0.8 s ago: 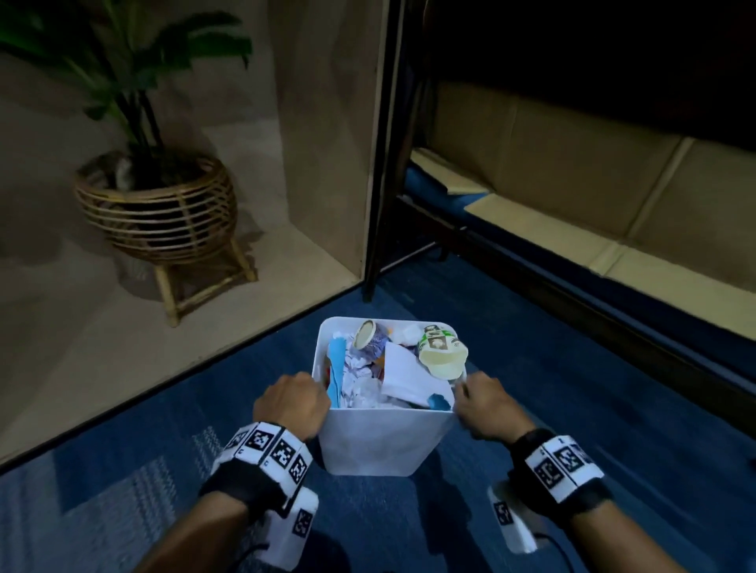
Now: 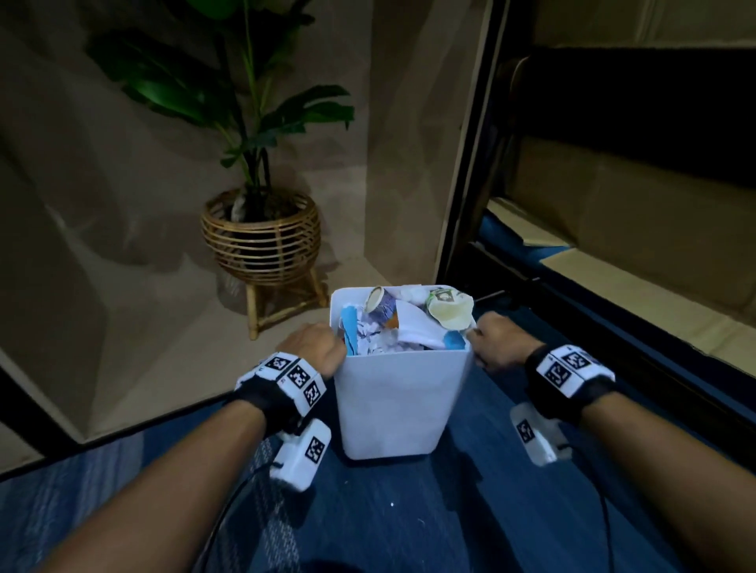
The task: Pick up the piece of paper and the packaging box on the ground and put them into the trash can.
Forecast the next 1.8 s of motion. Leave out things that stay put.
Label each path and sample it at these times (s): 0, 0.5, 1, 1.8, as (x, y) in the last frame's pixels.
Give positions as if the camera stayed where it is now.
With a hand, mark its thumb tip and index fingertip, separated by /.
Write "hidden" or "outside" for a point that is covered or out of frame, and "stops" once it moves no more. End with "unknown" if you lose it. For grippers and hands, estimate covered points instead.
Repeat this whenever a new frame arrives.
white trash can filled with rubbish: (399, 369) (390, 321) (384, 314) (366, 312)
left hand: (343, 336)/(329, 355) (342, 296)/(334, 311) (346, 304)/(339, 313) (327, 298)/(320, 308)
right hand: (470, 333)/(478, 360) (445, 277)/(450, 295) (427, 280)/(437, 293) (407, 276)/(416, 292)

